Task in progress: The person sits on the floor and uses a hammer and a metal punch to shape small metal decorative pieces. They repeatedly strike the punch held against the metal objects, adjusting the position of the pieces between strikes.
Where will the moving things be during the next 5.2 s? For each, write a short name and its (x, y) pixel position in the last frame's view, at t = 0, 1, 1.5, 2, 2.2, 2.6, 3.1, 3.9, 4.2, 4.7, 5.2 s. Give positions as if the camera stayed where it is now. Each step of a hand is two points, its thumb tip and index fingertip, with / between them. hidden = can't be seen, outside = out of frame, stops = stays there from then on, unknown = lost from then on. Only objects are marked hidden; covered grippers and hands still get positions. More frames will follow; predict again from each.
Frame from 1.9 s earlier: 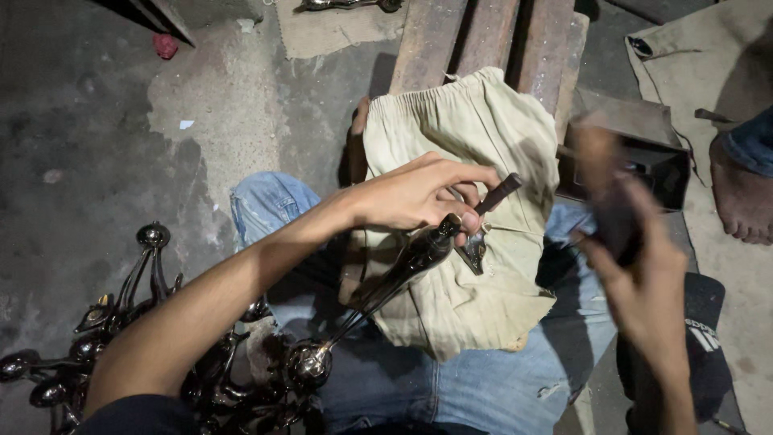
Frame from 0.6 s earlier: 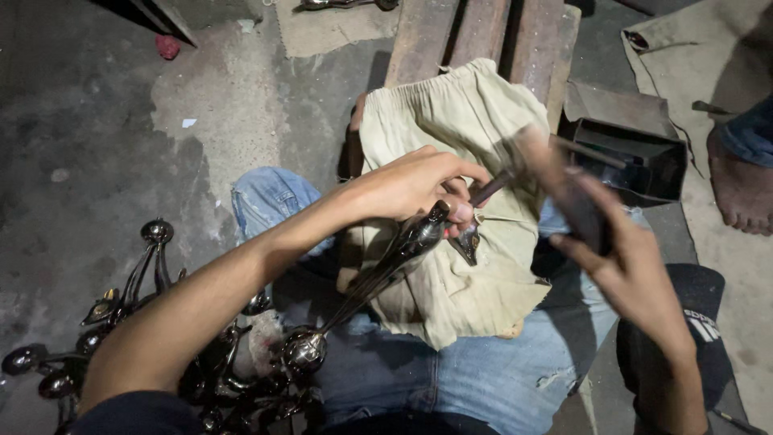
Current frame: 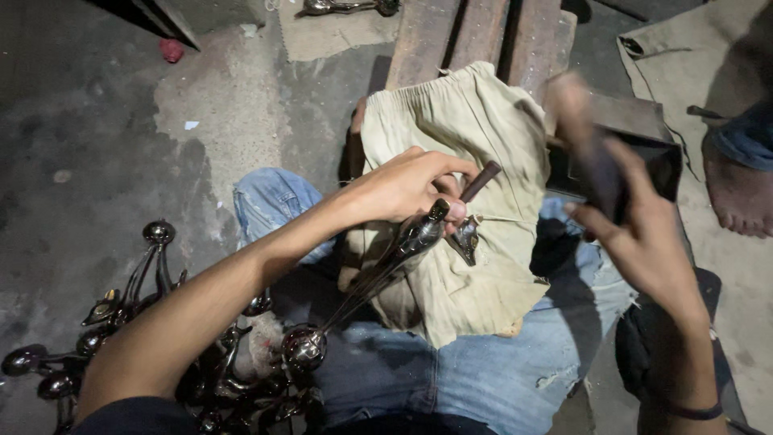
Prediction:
wooden block mallet: (587, 147) (564, 150) (502, 165) (524, 183) (537, 191) (457, 200) (516, 155) (486, 159) (533, 159) (502, 193) (467, 208)
metal punch with red band: (476, 186) (459, 190) (424, 165) (336, 270) (347, 312) (384, 352) (378, 368) (367, 357) (383, 358) (370, 352) (368, 347)
dark metal deer figurine: (399, 251) (382, 253) (400, 262) (394, 266) (416, 293) (422, 329) (423, 332) (416, 325) (431, 330) (422, 329) (422, 329)
left hand: (464, 213)/(477, 181) (452, 210)/(470, 190) (440, 168)/(443, 144) (366, 296)/(337, 296) (373, 319)/(367, 314) (420, 381)/(389, 372) (415, 371)/(418, 373) (401, 370)/(399, 365) (427, 376)/(389, 375) (418, 379)/(377, 374) (403, 366)/(374, 367)
right hand: (571, 209)/(605, 142) (527, 216)/(549, 188) (476, 227)/(498, 191) (504, 244)/(523, 197) (505, 248)/(536, 199) (475, 257)/(478, 195) (512, 222)/(537, 171) (495, 212)/(509, 169) (505, 222)/(538, 186) (486, 246)/(513, 210) (486, 251)/(501, 210)

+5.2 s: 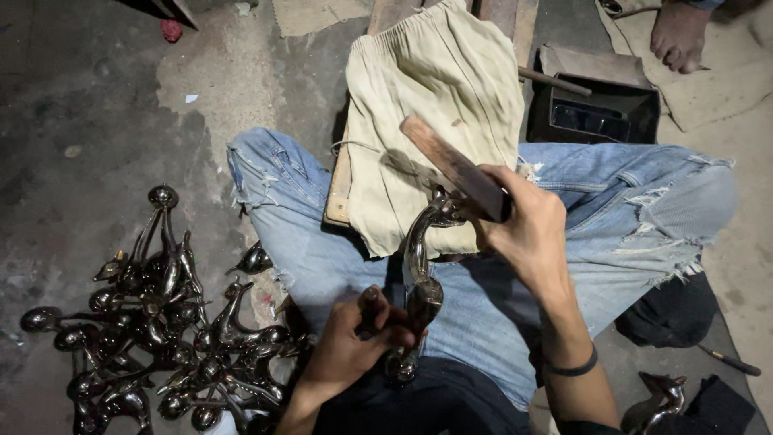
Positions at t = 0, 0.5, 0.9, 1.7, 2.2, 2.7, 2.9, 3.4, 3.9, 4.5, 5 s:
wooden block mallet: (457, 168) (492, 186) (572, 173) (573, 151) (629, 102) (549, 170) (592, 111) (539, 153) (491, 193) (572, 244) (477, 301)
metal punch with red band: (368, 311) (331, 271) (324, 222) (451, 226) (468, 225) (468, 228) (465, 224) (454, 228) (445, 224) (361, 222) (358, 251)
dark metal deer figurine: (419, 290) (419, 291) (427, 298) (443, 318) (455, 324) (455, 325) (453, 323) (449, 318) (441, 315) (434, 300) (422, 287)
left hand: (403, 328)/(374, 329) (354, 274)/(344, 286) (346, 231)/(331, 209) (459, 249)/(461, 218) (468, 247)/(467, 215) (480, 255)/(467, 220) (472, 251)/(463, 219) (457, 241)/(454, 218) (449, 240)/(446, 223) (376, 226)/(379, 222) (370, 258)/(373, 251)
right hand: (478, 210)/(488, 166) (461, 240)/(480, 204) (517, 217)/(550, 195) (538, 203)/(574, 182) (573, 216)/(561, 152) (595, 212)/(547, 140) (575, 188)/(567, 108) (578, 205)/(555, 124) (574, 220)/(520, 167) (516, 276)/(533, 234) (445, 329)/(455, 294)

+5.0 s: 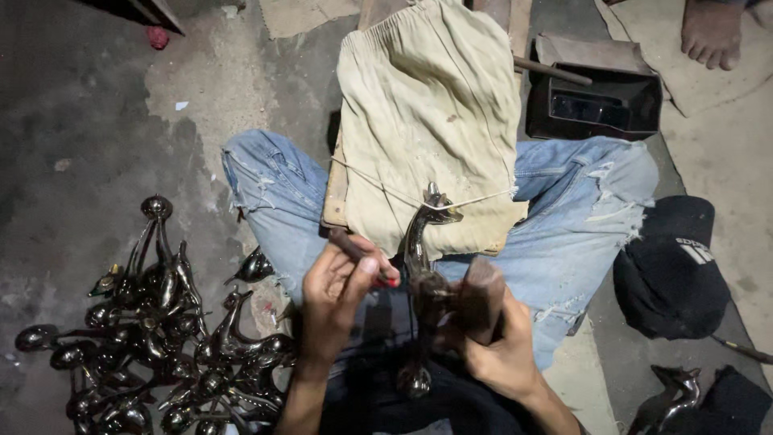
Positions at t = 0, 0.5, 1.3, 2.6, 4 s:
wooden block mallet: (482, 300) (466, 254) (461, 132) (480, 110) (468, 94)
metal punch with red band: (359, 254) (329, 305) (309, 107) (331, 116) (299, 144)
dark metal deer figurine: (425, 288) (391, 278) (358, 131) (374, 128) (368, 133)
left hand: (371, 261)/(374, 254) (397, 333)/(356, 319) (296, 134)/(311, 117) (322, 133)/(312, 117) (309, 140)/(309, 140)
right hand: (451, 329)/(460, 293) (445, 283)/(462, 261) (454, 188)/(478, 136) (458, 159)/(485, 117) (458, 151)/(485, 108)

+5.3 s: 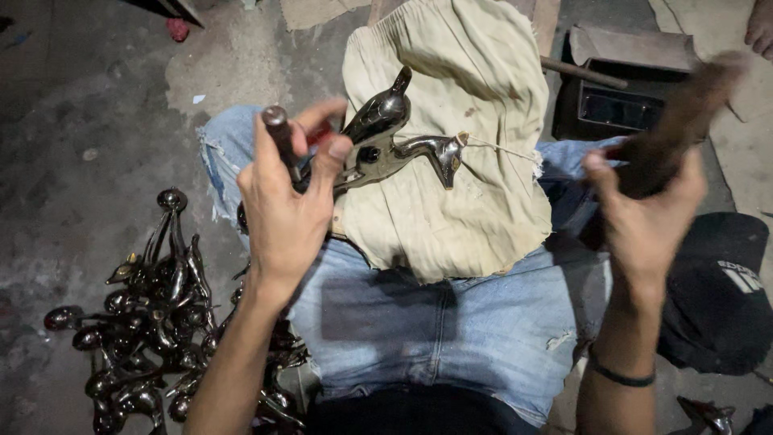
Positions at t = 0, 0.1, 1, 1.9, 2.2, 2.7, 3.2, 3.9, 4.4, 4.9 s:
wooden block mallet: (670, 135) (692, 155) (596, 154) (644, 120) (579, 120) (698, 107) (627, 113) (606, 101) (608, 93) (678, 90)
metal punch with red band: (283, 143) (257, 146) (468, 132) (472, 144) (451, 136) (465, 145) (478, 150) (478, 135) (478, 131) (449, 152)
left hand: (339, 137)/(301, 145) (329, 126)/(299, 141) (445, 152)/(478, 108) (431, 161)/(476, 133) (445, 155)/(459, 116) (448, 165)/(463, 135) (441, 171)/(474, 138) (455, 153)/(473, 133) (460, 152)/(472, 131) (437, 166)/(453, 133)
right hand: (590, 158)/(625, 148) (616, 162)/(656, 154) (562, 194)/(579, 178) (593, 158)/(607, 104) (578, 168)/(595, 102) (609, 141)/(670, 67) (605, 160)/(613, 125) (576, 145)/(598, 82) (579, 127)/(622, 45) (611, 126)/(710, 77)

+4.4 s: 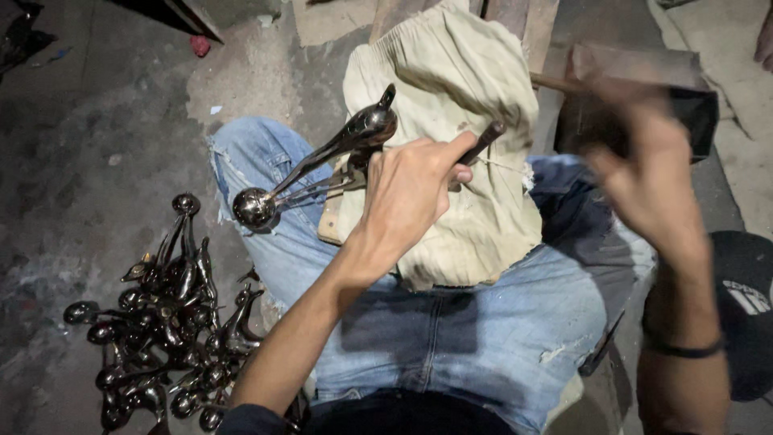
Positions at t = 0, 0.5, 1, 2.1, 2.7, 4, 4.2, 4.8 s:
wooden block mallet: (610, 109) (684, 107) (678, 206) (668, 237) (646, 203) (645, 75) (624, 71) (549, 110)
metal punch with red band: (479, 144) (449, 163) (262, 116) (431, 233) (424, 161) (461, 151) (462, 152) (462, 158)
dark metal deer figurine: (353, 146) (353, 146) (353, 146) (353, 146) (353, 146) (365, 159) stops
left hand: (462, 164)/(474, 144) (438, 177)/(452, 146) (315, 137)/(304, 114) (442, 254)/(442, 201) (432, 171)/(427, 147) (456, 172)/(448, 139) (452, 183)/(449, 140) (448, 184)/(451, 145)
right hand: (582, 141)/(622, 61) (616, 141)/(716, 94) (625, 201)/(702, 180) (614, 233)/(678, 210) (600, 224)/(635, 178) (604, 117)/(582, 77) (601, 117)/(575, 73) (602, 111)/(564, 61)

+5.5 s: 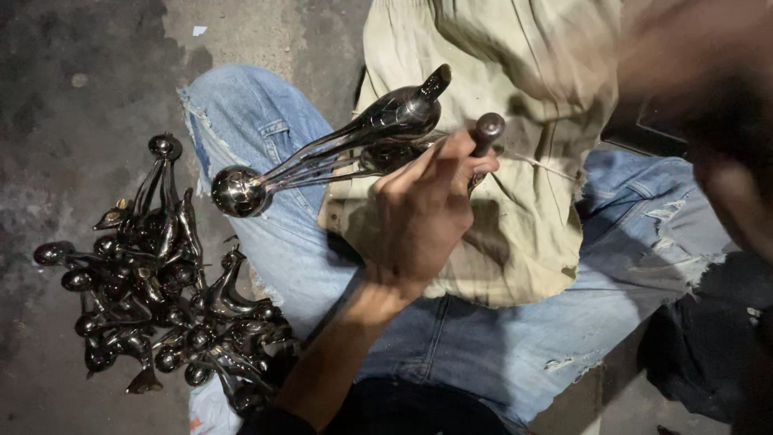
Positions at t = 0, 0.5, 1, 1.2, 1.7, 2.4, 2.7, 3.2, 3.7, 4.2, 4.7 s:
wooden block mallet: (646, 70) (645, 97) (731, 162) (711, 184) (728, 141) (629, 137) (603, 134) (690, 172) (687, 202) (705, 194) (599, 199)
metal punch with red band: (483, 138) (479, 149) (439, 161) (485, 154) (501, 148) (495, 156) (492, 162) (488, 170) (475, 150) (504, 175) (507, 189)
left hand: (463, 161)/(473, 135) (465, 166)/(466, 145) (461, 166)/(466, 138) (478, 167)/(498, 131) (466, 156)/(501, 129) (467, 164)/(492, 138) (455, 168)/(487, 140) (435, 178)/(480, 150) (455, 160)/(479, 131) (452, 172)/(500, 152) (454, 190)/(505, 164)
right hand: (668, 117)/(634, 47) (659, 132)/(628, 63) (658, 194)/(675, 150) (644, 198)/(708, 175) (650, 182)/(698, 137) (664, 198)/(660, 117) (642, 190)/(634, 147) (637, 206)/(663, 167) (619, 214)/(647, 200) (660, 211)/(672, 194) (657, 211)/(665, 196)

